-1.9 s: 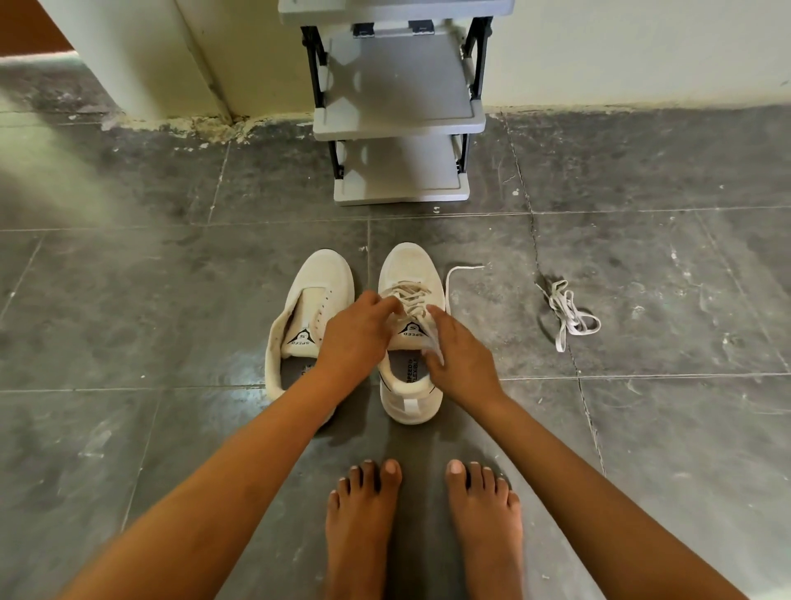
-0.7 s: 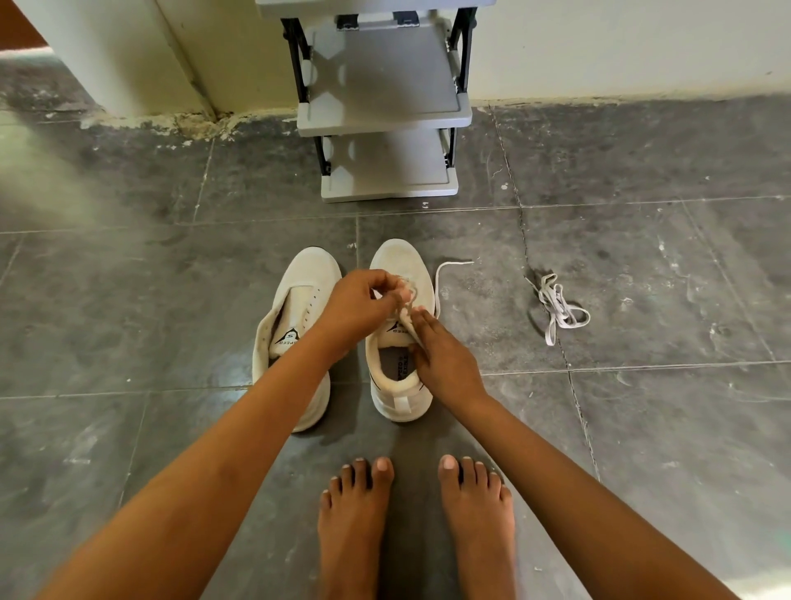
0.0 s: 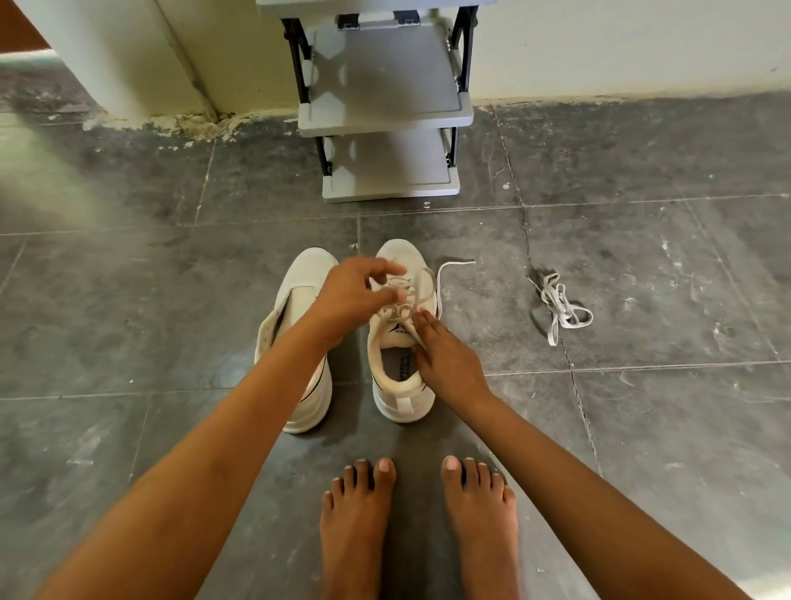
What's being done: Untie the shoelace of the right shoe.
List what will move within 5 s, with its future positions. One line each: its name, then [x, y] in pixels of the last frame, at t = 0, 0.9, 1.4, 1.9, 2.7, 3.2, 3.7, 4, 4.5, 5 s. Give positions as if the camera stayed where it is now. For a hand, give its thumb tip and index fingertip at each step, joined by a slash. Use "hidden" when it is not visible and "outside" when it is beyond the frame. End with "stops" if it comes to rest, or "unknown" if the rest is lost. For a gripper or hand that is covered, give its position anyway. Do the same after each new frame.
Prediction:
left hand: [404, 290]/[404, 273] [397, 318]/[397, 312] [400, 315]/[399, 294] [390, 326]/[391, 324] [395, 327]/[384, 307] [377, 317]/[368, 318] [382, 323]/[369, 323] [384, 321]/[372, 322] [383, 320]/[373, 318] [383, 325]/[372, 325]
right hand: [416, 341]/[414, 304] [417, 344]/[411, 306] [416, 340]/[411, 310] [418, 338]/[410, 310] [406, 330]/[413, 304] [421, 333]/[403, 313] [410, 326]/[414, 301] [403, 317]/[400, 316] [402, 327]/[399, 310] [394, 296]/[394, 286]

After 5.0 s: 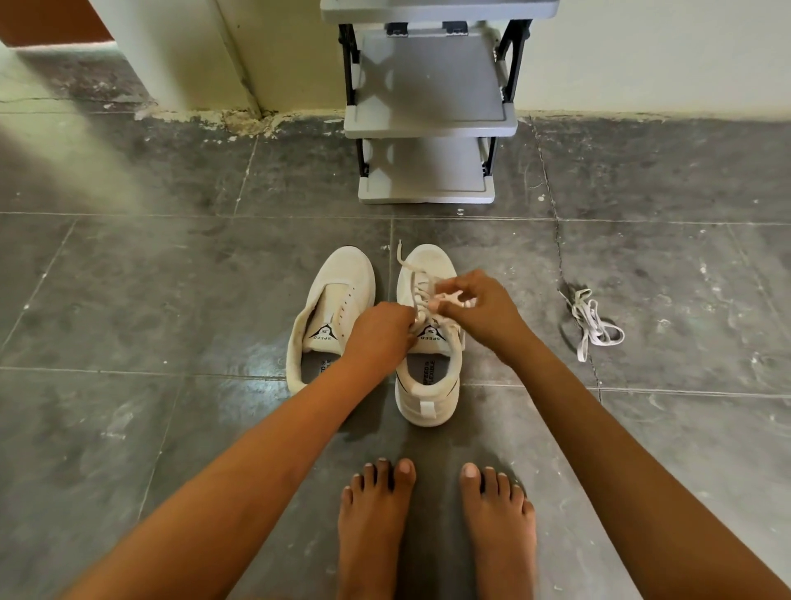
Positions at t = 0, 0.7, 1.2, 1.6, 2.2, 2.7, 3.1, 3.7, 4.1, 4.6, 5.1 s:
white shoelace threaded in a sneaker: [426, 296] [421, 290] [422, 293] [433, 304] [430, 296] [430, 298] [434, 295] [439, 298] stops
left hand: [414, 327]/[403, 326] [413, 329]/[402, 329] [416, 328]/[405, 329] [418, 327]/[407, 328] [421, 326]/[407, 326] [397, 319]/[392, 329] [415, 317]/[423, 298] [425, 315]/[424, 305] [443, 298]/[447, 293] [451, 287]/[454, 300] [436, 306]/[428, 307]
right hand: [429, 300]/[429, 290] [416, 279]/[418, 276] [420, 302]/[424, 297] [430, 329]/[432, 299] [423, 317]/[460, 253] [459, 331]/[467, 301] [436, 346]/[447, 310] stops

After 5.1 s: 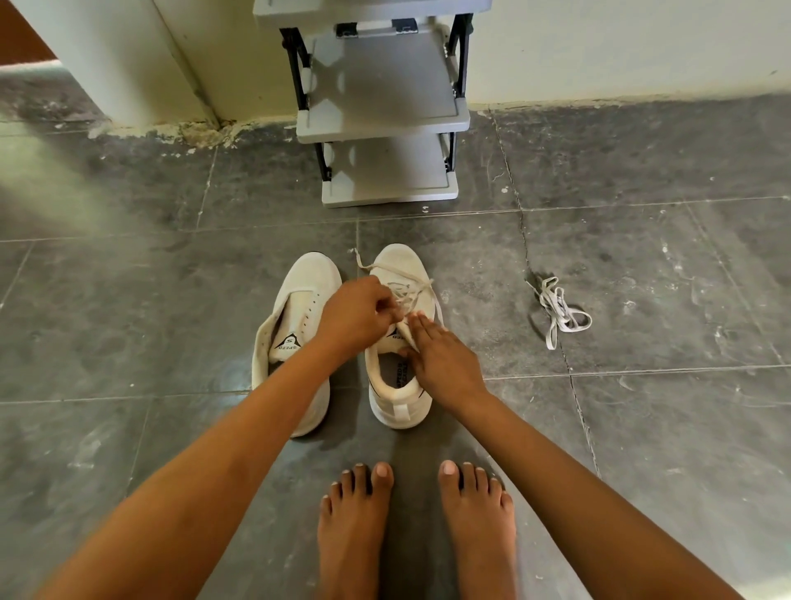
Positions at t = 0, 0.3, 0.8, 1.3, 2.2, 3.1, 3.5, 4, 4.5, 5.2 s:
white shoelace threaded in a sneaker: [405, 294] [401, 291] [403, 297] [397, 288] [400, 296] [392, 286] [396, 296] [392, 299] [390, 296] [382, 296]
left hand: [399, 307]/[392, 309] [403, 279]/[401, 266] [415, 264]/[416, 268] [403, 259]/[401, 264] [391, 314]/[391, 296] [380, 266]/[377, 247] [372, 316]/[368, 315] [372, 319]/[365, 328] stops
right hand: [403, 343]/[410, 307] [400, 343]/[407, 307] [402, 346]/[407, 307] [404, 343]/[409, 306] [407, 342]/[408, 306] [404, 343]/[408, 306] [422, 321]/[430, 297] [406, 320]/[394, 311] [393, 306]/[400, 300] [382, 285]/[383, 292]

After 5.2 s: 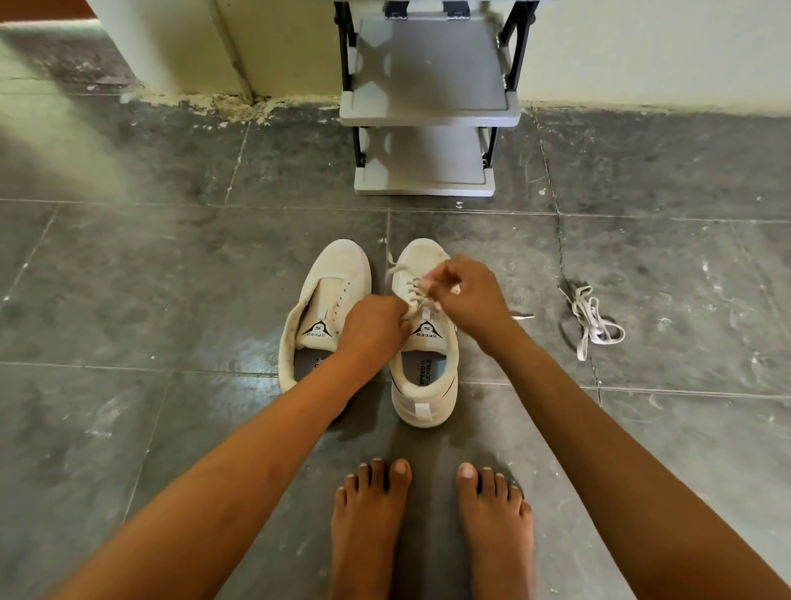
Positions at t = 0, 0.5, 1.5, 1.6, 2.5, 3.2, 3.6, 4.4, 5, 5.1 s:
white shoelace threaded in a sneaker: [420, 291] [422, 290] [419, 291] [428, 294] [427, 296] [427, 297] [426, 294] [427, 294] [435, 295] [442, 295]
left hand: [409, 313]/[396, 321] [411, 313]/[398, 323] [407, 310]/[399, 316] [411, 312]/[402, 315] [413, 313]/[403, 316] [414, 313]/[404, 317] [415, 312]/[404, 317] [396, 313]/[392, 322] [433, 305]/[430, 307] [438, 305]/[445, 299]
right hand: [421, 280]/[421, 287] [431, 307]/[430, 300] [419, 276]/[419, 277] [423, 301]/[426, 282] [437, 320]/[455, 305] [454, 316]/[457, 320] [443, 316]/[440, 302] [460, 323]/[460, 299] [434, 341]/[441, 301] [433, 339]/[442, 299]

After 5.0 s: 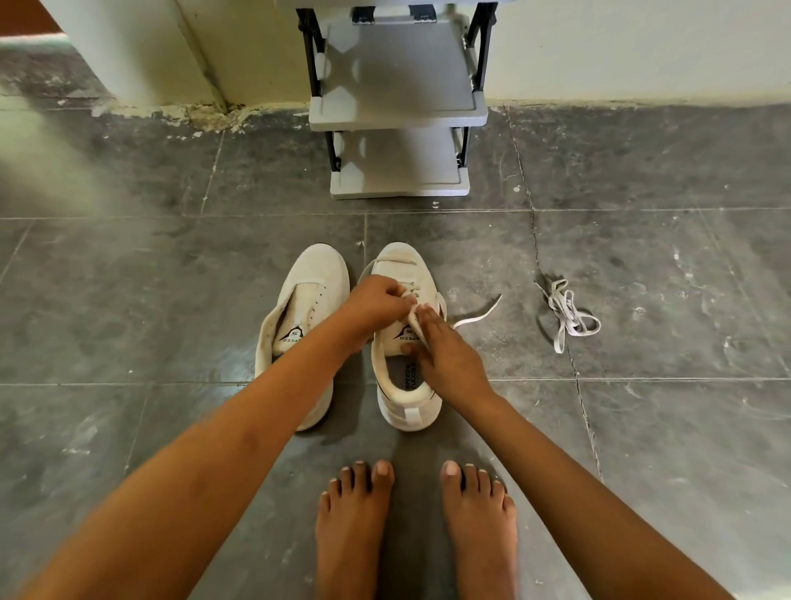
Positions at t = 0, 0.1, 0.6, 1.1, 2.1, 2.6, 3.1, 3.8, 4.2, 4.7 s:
left hand: [409, 305]/[406, 307] [413, 304]/[420, 298] [424, 287]/[416, 296] [404, 297]/[397, 299] [403, 302]/[393, 306] [405, 311]/[398, 298] [408, 284]/[405, 271] [393, 246]/[392, 237] [391, 315]/[385, 305] [385, 312]/[384, 312]
right hand: [411, 340]/[418, 300] [410, 339]/[418, 299] [406, 338]/[415, 300] [409, 339]/[414, 306] [413, 339]/[419, 301] [414, 338]/[419, 301] [412, 337]/[422, 301] [412, 339]/[422, 301] [411, 328]/[425, 298] [424, 318]/[418, 305]

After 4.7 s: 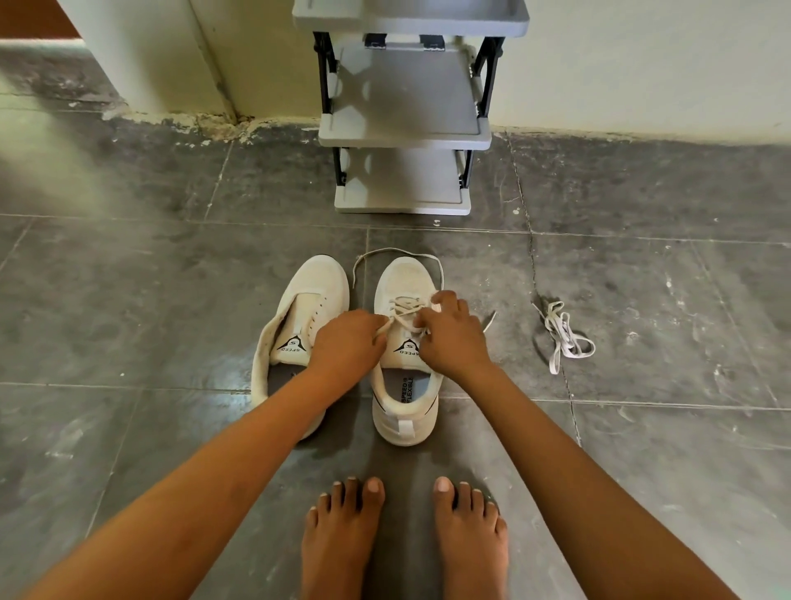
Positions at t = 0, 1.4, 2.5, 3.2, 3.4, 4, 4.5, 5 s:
left hand: [384, 326]/[383, 325] [393, 331]/[383, 332] [401, 335]/[397, 315] [399, 338]/[395, 326] [401, 337]/[395, 329] [400, 332]/[393, 316] [381, 318]/[395, 298] [410, 318]/[415, 317]
right hand: [422, 333]/[417, 320] [394, 271]/[397, 280] [408, 332]/[408, 317] [405, 334]/[407, 317] [409, 311]/[413, 308] [408, 335]/[440, 286] [429, 335]/[431, 299] [403, 355]/[425, 311]

